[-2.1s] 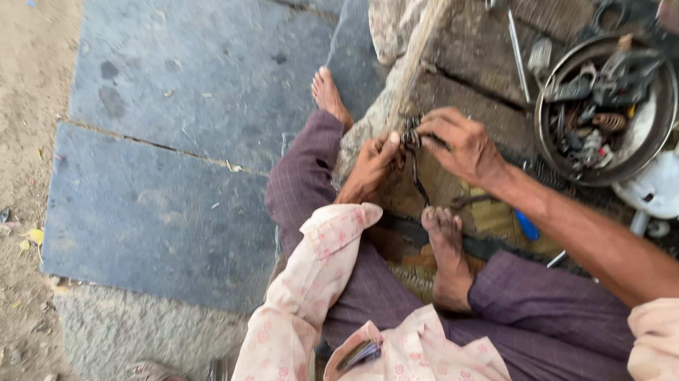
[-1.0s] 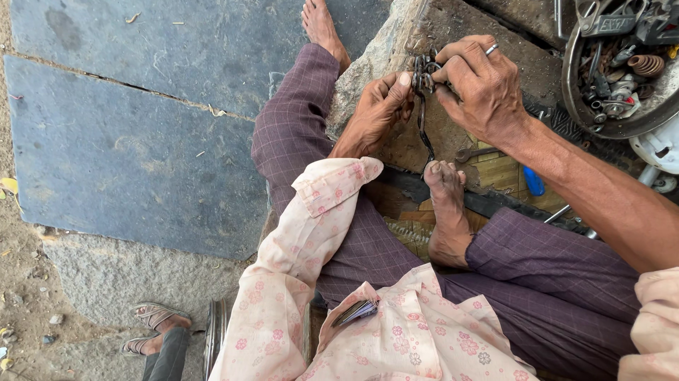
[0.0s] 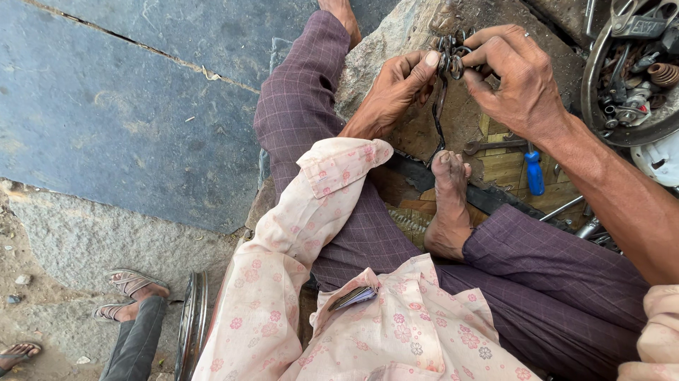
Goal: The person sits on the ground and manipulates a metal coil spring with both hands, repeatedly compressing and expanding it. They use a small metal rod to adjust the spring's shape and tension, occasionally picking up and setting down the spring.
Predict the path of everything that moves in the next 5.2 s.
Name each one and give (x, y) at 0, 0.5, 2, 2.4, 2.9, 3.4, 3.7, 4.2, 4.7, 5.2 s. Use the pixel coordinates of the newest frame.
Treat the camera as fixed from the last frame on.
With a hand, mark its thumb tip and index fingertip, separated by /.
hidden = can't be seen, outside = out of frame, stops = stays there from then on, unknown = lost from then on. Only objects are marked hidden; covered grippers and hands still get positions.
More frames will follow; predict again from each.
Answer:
left hand: (435, 59)/(434, 83) (434, 57)/(435, 76) (439, 63)/(447, 69) (441, 62)/(444, 78) (436, 63)/(441, 77) (440, 60)/(439, 76) (439, 63)/(442, 75) (434, 62)/(437, 72) (431, 60)/(435, 75) (429, 64)/(433, 77)
right hand: (467, 70)/(473, 62) (467, 70)/(469, 52) (480, 63)/(477, 57) (470, 69)/(471, 56) (472, 67)/(472, 60) (472, 70)/(478, 57) (468, 72)/(474, 60) (463, 71)/(467, 58) stops

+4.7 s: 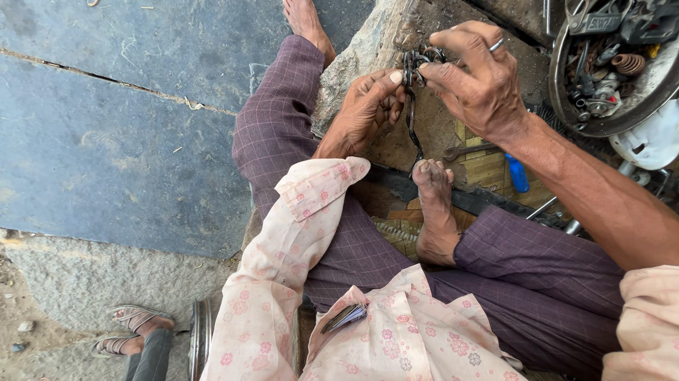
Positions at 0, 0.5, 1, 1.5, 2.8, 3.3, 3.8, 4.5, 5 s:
black metal coil spring with wire arm: (415, 68) (413, 70) (413, 70) (417, 68) (415, 65) (389, 84) (375, 80) (394, 76) (390, 78)
left hand: (396, 75)/(402, 88) (394, 78)/(401, 89) (395, 80)/(405, 86) (396, 81)/(407, 83) (394, 75)/(407, 76) (379, 80)/(395, 60) (359, 79)/(377, 69) stops
right hand: (426, 80)/(427, 71) (431, 78)/(432, 71) (430, 76)/(434, 70) (434, 79)/(435, 66) (440, 74)/(436, 73) (403, 72)/(409, 71) (382, 78)/(387, 76) (416, 55)/(426, 50) (408, 71)/(414, 70)

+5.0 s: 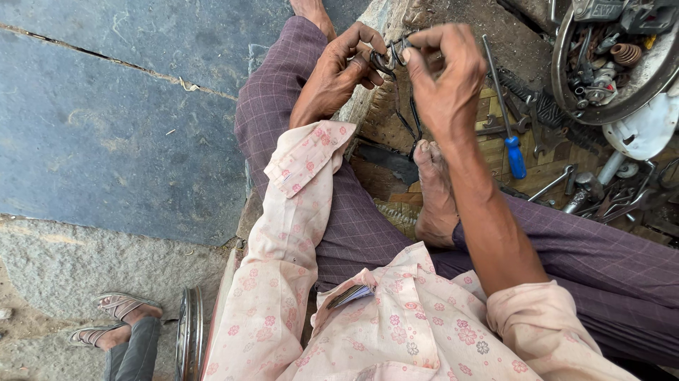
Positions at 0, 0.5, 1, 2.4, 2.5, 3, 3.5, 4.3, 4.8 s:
black metal coil spring with wire arm: (394, 56) (407, 50) (410, 53) (413, 57) stops
left hand: (362, 58)/(382, 50) (375, 51)/(389, 50) (379, 58)/(395, 51) (392, 75)/(401, 57) (392, 76)/(401, 58) (390, 74)/(400, 59) stops
right hand: (413, 48)/(419, 48) (388, 100)/(395, 90) (393, 96)/(401, 87) (405, 86)/(411, 78) (408, 85)/(414, 79) (402, 76)/(408, 79) (399, 93)/(405, 77) stops

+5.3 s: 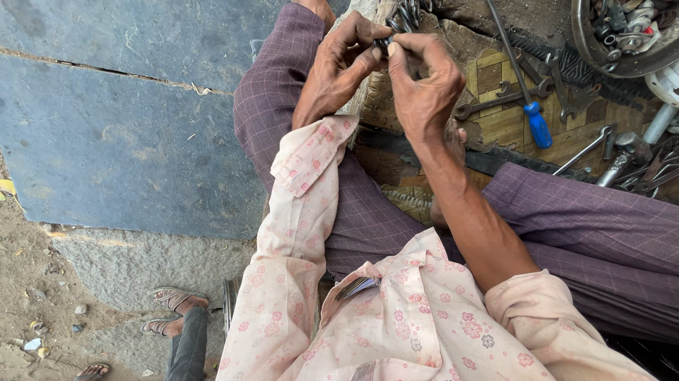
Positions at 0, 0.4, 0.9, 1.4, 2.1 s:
left hand: (378, 52)/(379, 43) (391, 56)/(393, 45) (391, 55)/(395, 39) (390, 54)/(394, 31) (384, 55)/(392, 31)
right hand: (394, 47)/(398, 41) (410, 50)/(415, 43) (409, 54)/(410, 41) (404, 72)/(406, 42) (402, 69)/(409, 42)

